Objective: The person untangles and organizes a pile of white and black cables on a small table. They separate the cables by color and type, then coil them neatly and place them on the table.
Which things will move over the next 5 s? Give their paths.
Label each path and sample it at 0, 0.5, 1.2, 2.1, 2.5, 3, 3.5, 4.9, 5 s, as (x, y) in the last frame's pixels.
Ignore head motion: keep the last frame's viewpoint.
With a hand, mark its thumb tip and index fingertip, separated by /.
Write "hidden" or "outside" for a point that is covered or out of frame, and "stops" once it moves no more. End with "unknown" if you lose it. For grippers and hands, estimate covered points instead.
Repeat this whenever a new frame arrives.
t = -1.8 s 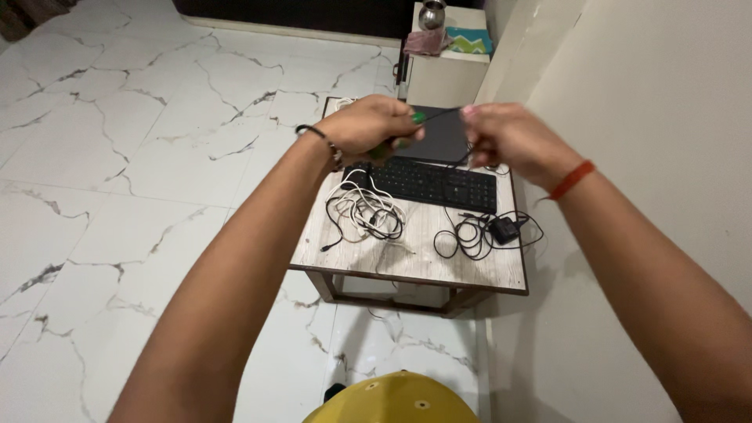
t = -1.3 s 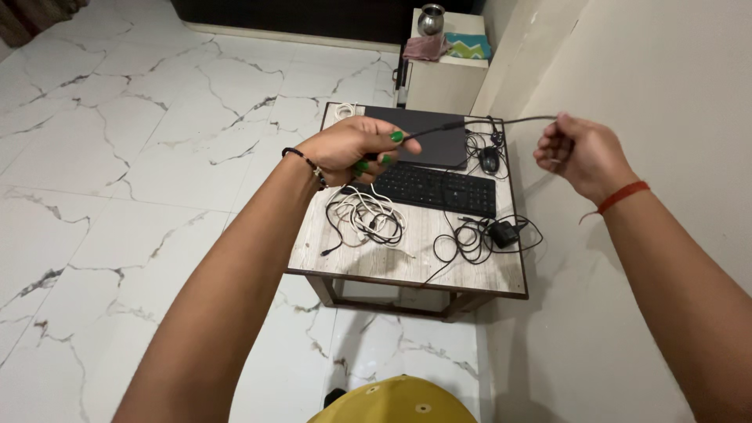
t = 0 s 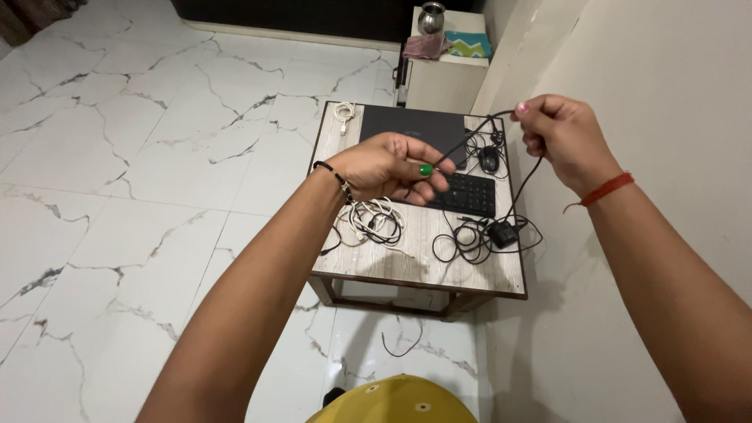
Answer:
black cable: (470, 135) (457, 152) (448, 151) (455, 163) stops
left hand: (429, 167)/(449, 167) (440, 166)/(458, 162) (442, 160)/(457, 155) (449, 167)/(460, 172) (443, 167)/(455, 168) (446, 170)/(459, 166) (449, 173)/(462, 167) (451, 162)/(460, 169) (447, 165)/(456, 169)
right hand: (516, 106)/(516, 119) (475, 138)/(471, 148) (463, 145)/(459, 150) (461, 158)/(459, 157) (470, 156)/(462, 156) (468, 156)/(464, 159) (468, 155)/(462, 154) (474, 157)/(468, 149) (475, 157)/(465, 149)

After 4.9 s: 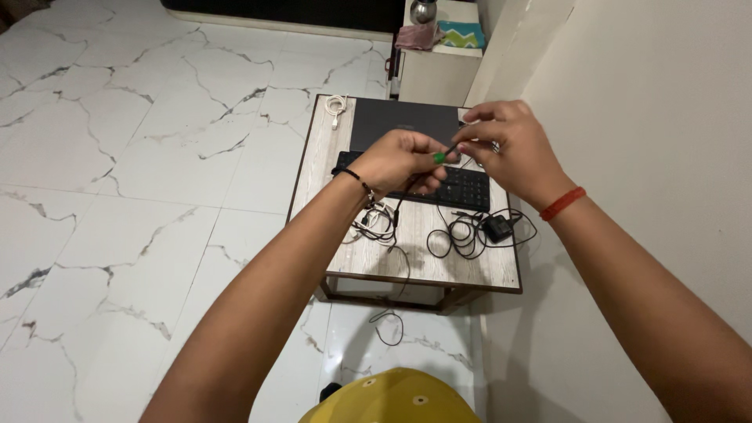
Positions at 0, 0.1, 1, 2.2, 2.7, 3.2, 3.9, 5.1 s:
black cable: (448, 152) (445, 151) (435, 173) (431, 169) (432, 145) (440, 146) (449, 175) (439, 177)
left hand: (442, 154)/(451, 161) (437, 157)/(447, 161) (430, 174)/(427, 153) (427, 153)/(424, 153) (421, 152)/(423, 152) (431, 155)/(429, 162) (441, 189)/(455, 177) (434, 166)/(429, 159)
right hand: (465, 148)/(458, 140) (465, 148)/(455, 140) (442, 172)/(433, 169) (436, 177)/(426, 187) (452, 149)/(438, 151) (473, 128)/(461, 123) (456, 142)/(442, 137) (447, 178)/(431, 175)

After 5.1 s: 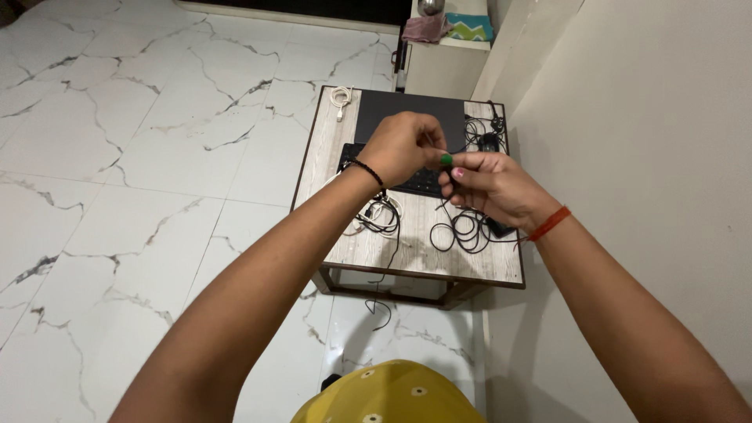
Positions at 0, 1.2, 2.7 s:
black cable: (448, 168) (448, 147) (422, 143)
left hand: (443, 157)/(437, 150) (436, 146)/(436, 162) (410, 106)/(416, 117)
right hand: (455, 169)/(439, 166) (470, 149)/(458, 167) (432, 182)/(425, 197)

